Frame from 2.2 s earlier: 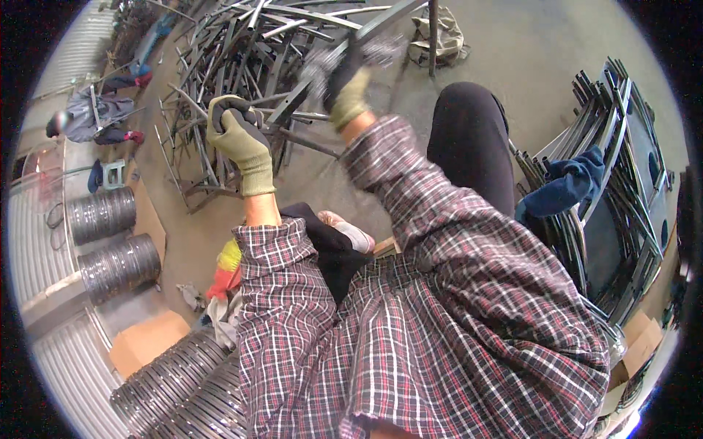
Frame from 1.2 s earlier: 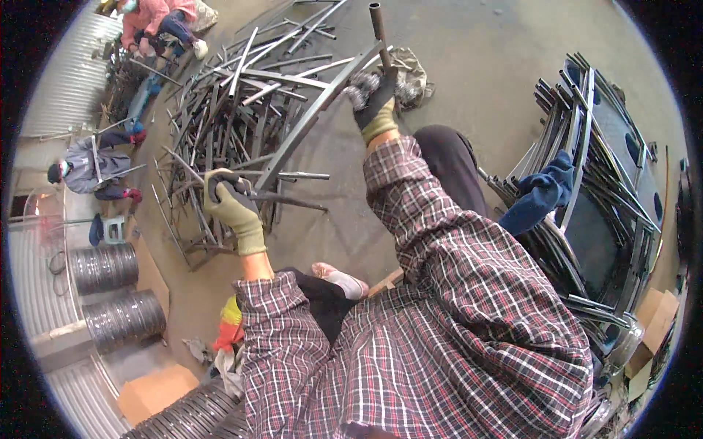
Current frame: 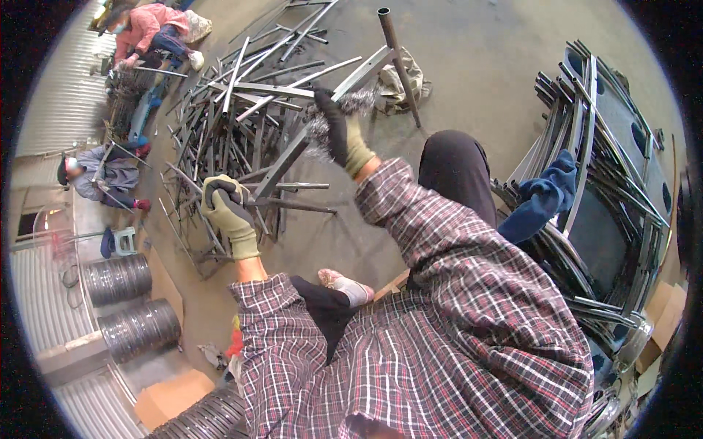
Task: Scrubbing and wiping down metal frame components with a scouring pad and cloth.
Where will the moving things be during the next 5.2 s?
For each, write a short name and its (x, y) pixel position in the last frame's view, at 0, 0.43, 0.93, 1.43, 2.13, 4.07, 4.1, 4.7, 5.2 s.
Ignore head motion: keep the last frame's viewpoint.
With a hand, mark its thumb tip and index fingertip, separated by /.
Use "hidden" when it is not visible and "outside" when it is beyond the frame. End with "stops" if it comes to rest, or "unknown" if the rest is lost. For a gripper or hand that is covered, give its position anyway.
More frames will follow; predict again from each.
H-shaped metal frame: (315, 123) (327, 119) (317, 124) (329, 117) (328, 119) (333, 118) (331, 116) (327, 122) (324, 121)
steel wool scouring pad: (335, 119) (349, 115) (382, 105) (395, 94) (387, 99) (370, 95) (392, 72) (362, 91) (427, 39)
left hand: (221, 185)/(227, 186) (228, 179)/(234, 177) (219, 193)/(224, 188) (230, 179)/(236, 174) (232, 179)/(236, 174) (246, 170)/(253, 166) (246, 169)/(252, 164) (248, 171)/(255, 167) (241, 180)/(249, 176)
right hand: (320, 98)/(316, 87) (343, 83)/(341, 81) (376, 112)/(381, 109) (424, 70)/(405, 62) (424, 77)/(403, 70) (367, 92)/(361, 83) (387, 71)/(382, 63) (352, 80)/(351, 71) (441, 10)/(424, 0)

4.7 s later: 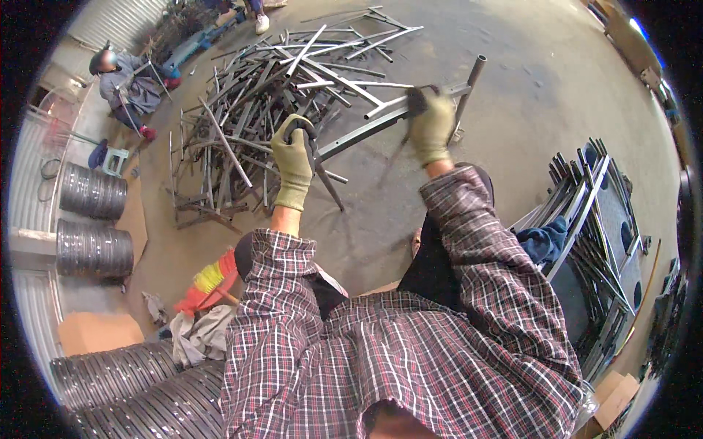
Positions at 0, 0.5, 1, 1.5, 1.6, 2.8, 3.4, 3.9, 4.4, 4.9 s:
H-shaped metal frame: (387, 120) (384, 118) (386, 114) (392, 106) (379, 110) (374, 94) (360, 138) (370, 131) (372, 129) (379, 130)
steel wool scouring pad: (417, 110) (484, 90) (457, 89) (340, 120) (314, 143) (331, 132) (408, 128) (404, 133) (391, 149) (386, 150)
left hand: (299, 130)/(308, 130) (289, 136)/(299, 135) (295, 135)/(304, 133) (300, 124)/(310, 124) (289, 135)/(299, 133) (285, 133)/(295, 132) (272, 177)/(281, 170) (293, 175)/(302, 172) (304, 177)/(312, 178) (314, 181)/(320, 183)
right hand: (414, 98)/(416, 90) (503, 73)/(495, 61) (474, 63)/(468, 65) (348, 117)/(345, 112) (321, 131)/(315, 126) (332, 134)/(335, 122) (440, 101)/(415, 95) (425, 105)/(408, 102) (420, 109)/(388, 114) (411, 123)/(377, 121)

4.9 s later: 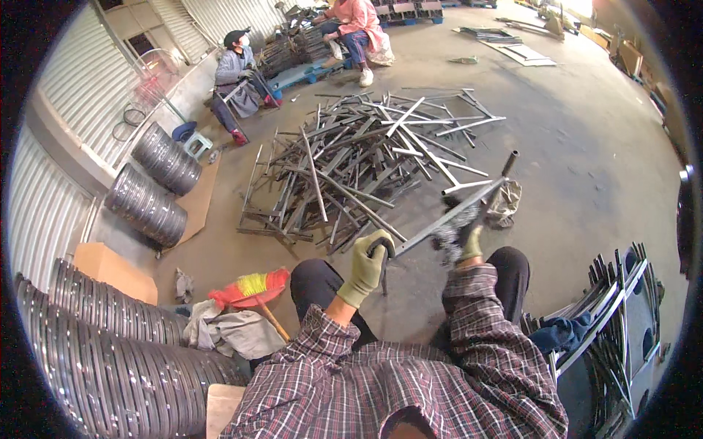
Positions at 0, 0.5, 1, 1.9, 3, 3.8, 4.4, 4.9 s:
H-shaped metal frame: (448, 216) (412, 195) (424, 197) (406, 204) (394, 210) (407, 201) (402, 206) (402, 208)
steel wool scouring pad: (450, 233) (475, 266) hidden hidden hidden hidden hidden hidden
blue cloth: (560, 333) (560, 333) (560, 333) (557, 307) (352, 246) (383, 233) (359, 245) (366, 233)
left hand: (382, 243)/(386, 246) (333, 214)/(339, 215) (342, 222)/(345, 229) (342, 211)/(350, 213) (336, 215)/(344, 202) (339, 204)/(341, 190) (340, 211)/(330, 190) (341, 209)/(337, 194)
right hand: (479, 213)/(450, 204) (503, 248)/(492, 240) (470, 345)/(473, 341) (582, 314)/(581, 305) (359, 240)/(354, 233) (392, 219)/(380, 205) (352, 228)/(348, 219) (380, 226)/(370, 218)

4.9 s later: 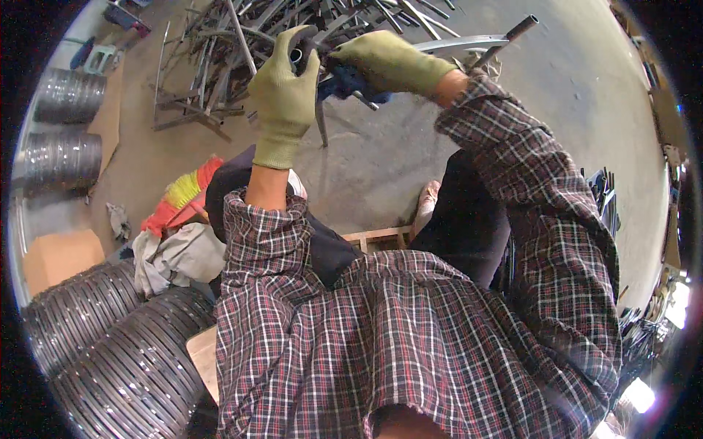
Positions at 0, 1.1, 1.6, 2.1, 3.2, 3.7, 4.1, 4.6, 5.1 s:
H-shaped metal frame: (417, 50) (371, 58) (372, 45) (387, 46) (393, 50) (404, 44) (433, 51) (384, 54) (377, 63)
blue cloth: (354, 82) (486, 73) (393, 74) (449, 58) (319, 90) (323, 120) (541, 43) (516, 24) (491, 5)
left hand: (317, 48)/(310, 26) (257, 44)/(255, 32) (256, 44)/(252, 35) (255, 49)/(260, 39) (277, 46)/(276, 33) (290, 42)/(290, 29) (291, 54)/(292, 38) (240, 74)/(235, 57) (341, 77)/(320, 29)
right hand: (361, 75)/(348, 64) (475, 45)/(471, 41) (368, 54)/(353, 43) (484, 43)/(449, 30) (302, 81)/(311, 62) (337, 93)/(336, 84) (524, 34)/(524, 26) (508, 19)/(508, 22) outside

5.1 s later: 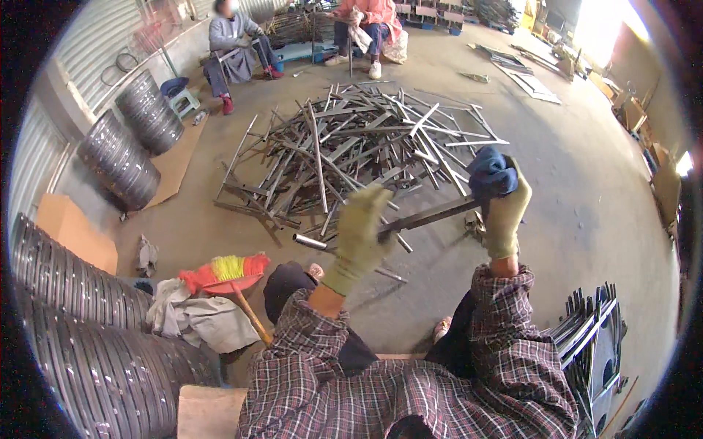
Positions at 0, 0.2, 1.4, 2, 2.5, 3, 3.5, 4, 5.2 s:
H-shaped metal frame: (415, 219) (407, 226) (413, 226) (402, 217) (397, 221) (403, 219) (404, 221) (408, 219) (370, 208)
blue cloth: (491, 175) (453, 178) (481, 192) (443, 161) (443, 161) (449, 159) (456, 160) (463, 151) (469, 207)
left hand: (391, 225)/(386, 191) (416, 232)/(406, 202) (433, 225)/(422, 215) (424, 217)/(414, 205) (419, 221)/(409, 209) (423, 221)/(414, 209) (427, 225)/(418, 212) (427, 222)/(419, 208) (389, 211)/(381, 196)
right hand: (484, 173)/(490, 158) (449, 181)/(454, 162) (470, 211)/(457, 184) (445, 166)/(435, 133) (436, 168)/(427, 149) (446, 165)/(444, 143) (447, 168)/(443, 146) (450, 159)/(451, 135) (463, 202)/(470, 177)

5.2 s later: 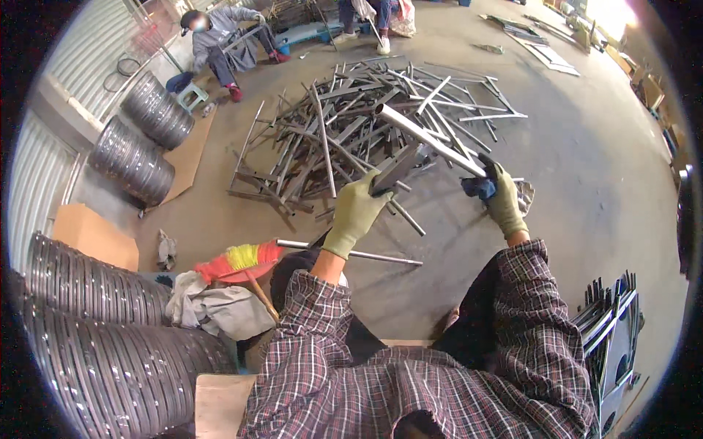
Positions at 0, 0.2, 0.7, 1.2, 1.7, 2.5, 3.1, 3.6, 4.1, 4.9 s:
H-shaped metal frame: (371, 192) (369, 194) (352, 197) (343, 191) (319, 195) (331, 209) (341, 205) (345, 226) (379, 237) (388, 249)
blue cloth: (479, 187) (450, 185) (484, 199) (511, 207) (496, 204) (517, 206) (584, 158) (647, 140) (574, 23) (334, 204)
left hand: (392, 195)/(382, 179) (387, 196)/(378, 182) (372, 193)/(365, 185) (352, 190)/(345, 177) (331, 195)/(321, 184) (341, 212)/(334, 201) (352, 202)/(345, 187) (365, 232)/(378, 203) (401, 240)/(402, 239) (411, 249)/(412, 241)
right hand: (473, 182)/(479, 154) (455, 181)/(453, 149) (483, 191)/(482, 170) (502, 195)/(503, 178) (491, 199)/(489, 185) (540, 192)/(540, 188) (611, 148)/(608, 135) (663, 127)/(666, 118) outside (407, 190)/(363, 134)

